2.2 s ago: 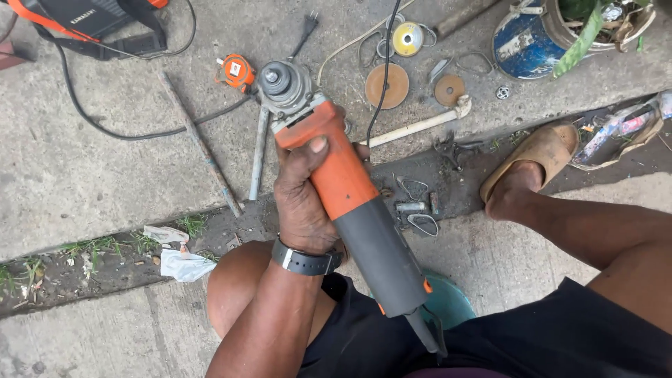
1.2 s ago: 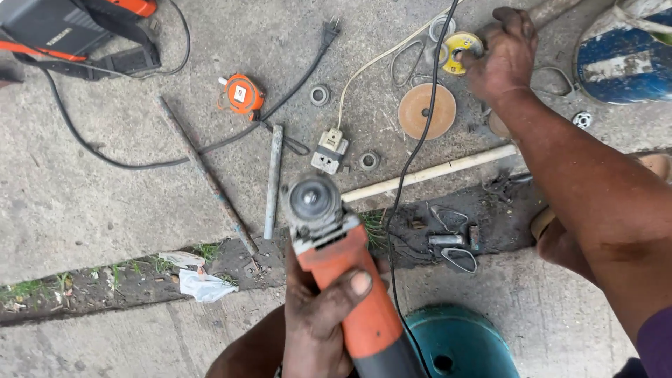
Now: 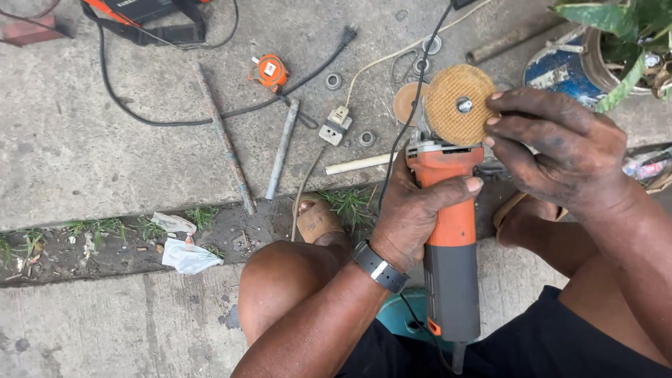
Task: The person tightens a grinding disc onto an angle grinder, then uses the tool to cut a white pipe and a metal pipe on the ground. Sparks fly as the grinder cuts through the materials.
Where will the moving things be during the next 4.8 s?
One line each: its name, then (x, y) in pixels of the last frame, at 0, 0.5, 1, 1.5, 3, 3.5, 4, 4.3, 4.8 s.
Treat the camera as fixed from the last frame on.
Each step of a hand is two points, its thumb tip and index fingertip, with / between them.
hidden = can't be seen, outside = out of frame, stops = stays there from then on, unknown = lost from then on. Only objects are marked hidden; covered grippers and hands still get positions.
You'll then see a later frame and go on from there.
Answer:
orange and gray angle grinder: (449, 223) (458, 230) (447, 233) (398, 195) (453, 232) (449, 235) (442, 234) stops
tan cutting disc with yellow label: (463, 105) (504, 127) (467, 123) (366, 114) (488, 122) (483, 127) (481, 129) stops
silver flange lock nut: (530, 122) (530, 122) (530, 122) (531, 130) (495, 124) (491, 129) (489, 131) stops
left hand: (475, 183)/(449, 151) (495, 203)/(447, 133) (472, 201)/(442, 149) (406, 171)/(385, 141) (481, 197)/(435, 137) (478, 202)/(435, 139) (473, 201)/(429, 140) stops
right hand: (492, 143)/(496, 128) (493, 174)/(516, 92) (543, 102)/(549, 57) (530, 134)/(538, 122) (496, 143)/(503, 106) (486, 151)/(507, 115) (491, 152)/(502, 114) (470, 171)/(511, 111) (494, 158)/(496, 116)

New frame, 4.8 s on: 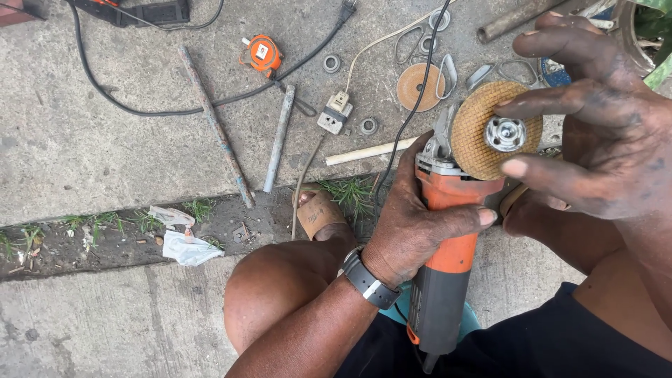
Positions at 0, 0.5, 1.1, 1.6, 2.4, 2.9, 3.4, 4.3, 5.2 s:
orange and gray angle grinder: (449, 244) (446, 243) (447, 241) (447, 240) (446, 240) (444, 237) (383, 208) (386, 188) (376, 180)
tan cutting disc with yellow label: (497, 130) (495, 131) (492, 128) (489, 128) (491, 129) (476, 120) (334, 112) (348, 87) (312, 92)
silver flange lock nut: (505, 133) (506, 135) (499, 134) (494, 133) (497, 134) hidden hidden (421, 192) (421, 189)
left hand: (483, 214)/(439, 134) (481, 213)/(435, 134) (481, 209)/(436, 134) (482, 208)/(438, 133) (479, 210)/(434, 133) (476, 203)/(444, 135) (358, 157)/(363, 123) (365, 141)/(376, 124) (346, 142)/(373, 135)
right hand: (511, 159)/(515, 112) (495, 161)/(526, 114) (540, 164)/(551, 110) (498, 153)/(506, 103) (499, 187)/(528, 97) (505, 157)/(510, 111) (476, 166)/(471, 162) (429, 201)/(430, 201) (435, 206)/(422, 189)

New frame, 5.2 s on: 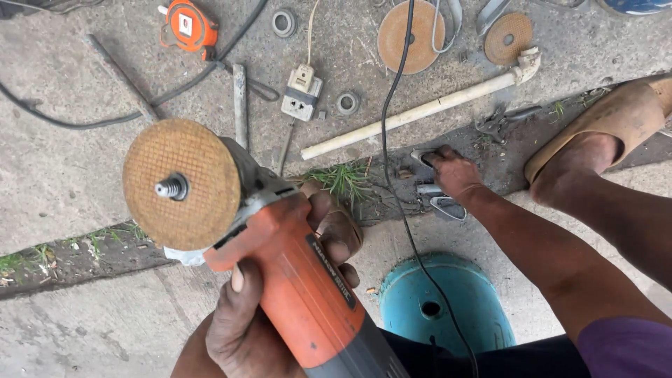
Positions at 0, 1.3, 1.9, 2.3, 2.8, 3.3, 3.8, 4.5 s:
orange and gray angle grinder: (307, 305) (475, 336) (450, 344) (452, 335) (453, 333) (450, 338) (447, 345) (452, 329)
tan cutting disc with yellow label: (181, 185) (520, 200) (488, 198) (475, 177) (474, 174) (485, 192) (489, 203) (488, 164)
silver flange lock nut: (423, 158) outside (602, 114) outside (660, 152) (606, 135) (599, 135) (544, 204)
left hand: (241, 276)/(310, 198) (499, 305)/(414, 165) (475, 314)/(401, 173) (468, 303)/(398, 166) (473, 297)/(402, 161) (474, 311)/(394, 163) (475, 319)/(394, 167) (476, 300)/(400, 163)
right hand: (441, 175)/(424, 155) (515, 284)/(609, 118) (494, 260)/(526, 123) (572, 218)/(585, 76) (626, 152)/(588, 179) (494, 280)/(518, 132) (499, 291)/(507, 138) (559, 200)/(573, 178)

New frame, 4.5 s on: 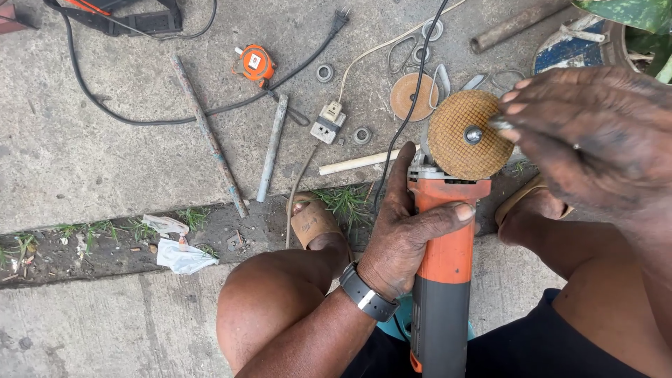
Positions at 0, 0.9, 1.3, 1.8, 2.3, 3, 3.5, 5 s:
orange and gray angle grinder: (444, 257) (442, 258) (443, 260) (440, 261) (439, 257) (435, 250) (435, 248) (442, 170)
tan cutting disc with yellow label: (471, 134) (472, 139) (480, 141) (478, 142) (479, 137) (457, 127) (452, 124) (515, 130)
silver flange lock nut: (501, 124) (481, 138) (489, 143) (486, 146) (485, 138) (461, 126) (454, 124) hidden
left hand: (464, 210)/(412, 147) (464, 213)/(413, 145) (466, 219)/(419, 145) (462, 218)/(416, 143) (461, 215)/(415, 141) (450, 205)/(406, 132) (450, 202)/(407, 129) (454, 193)/(419, 125)
right hand: (509, 131)/(515, 116) (476, 152)/(482, 122) (470, 175)/(502, 121) (486, 163)/(492, 123) (476, 179)/(511, 123) (570, 112)/(530, 155) (536, 135)/(500, 117) (534, 117)/(492, 136)

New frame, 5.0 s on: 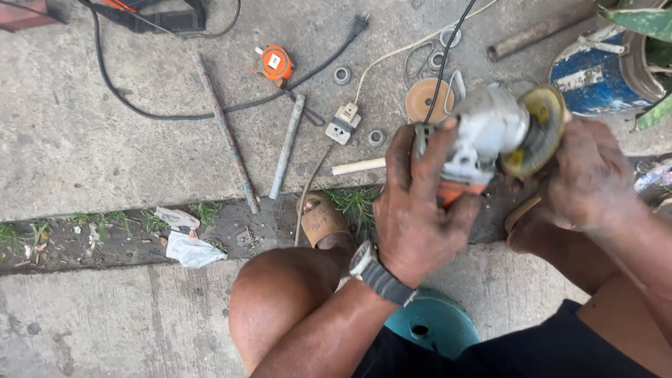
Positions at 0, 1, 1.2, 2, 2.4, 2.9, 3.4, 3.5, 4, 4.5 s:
orange and gray angle grinder: (462, 168) (451, 172) (459, 183) (639, 153) (641, 113) (666, 145) (639, 180) (646, 183) (652, 217) (504, 206)
tan cutting disc with yellow label: (537, 131) (524, 123) (528, 111) hidden hidden hidden hidden hidden hidden (510, 136)
silver flange lock nut: hidden (531, 125) (538, 117) hidden hidden hidden hidden hidden hidden (508, 136)
left hand: (472, 191)/(442, 123) (473, 184)/(437, 95) (491, 179)/(442, 88) (579, 235)/(561, 207) (545, 205)/(530, 200) outside unknown
right hand: (556, 119)/(510, 138) (493, 168)/(530, 76) (557, 97)/(501, 125) (654, 101)/(634, 94) (618, 92)/(612, 95) (631, 158)/(655, 121) (615, 196)/(622, 143) (631, 199)/(625, 149) (647, 219)/(624, 184) (480, 201)/(498, 194)

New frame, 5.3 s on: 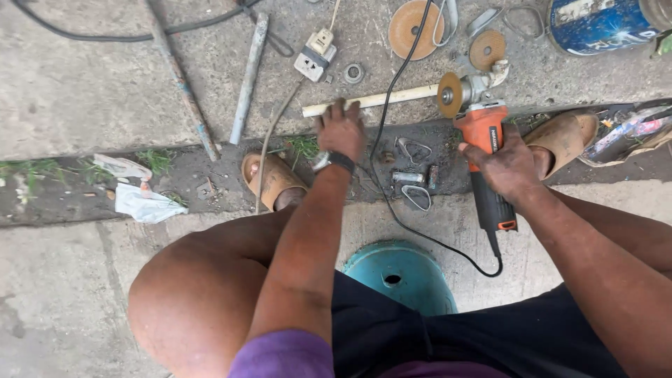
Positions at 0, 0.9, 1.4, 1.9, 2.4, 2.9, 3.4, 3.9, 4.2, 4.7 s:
left hand: (361, 123)/(359, 107) (380, 106)/(374, 94) stops
right hand: (462, 145)/(490, 140) (464, 135)/(492, 126) (464, 134)/(486, 132) stops

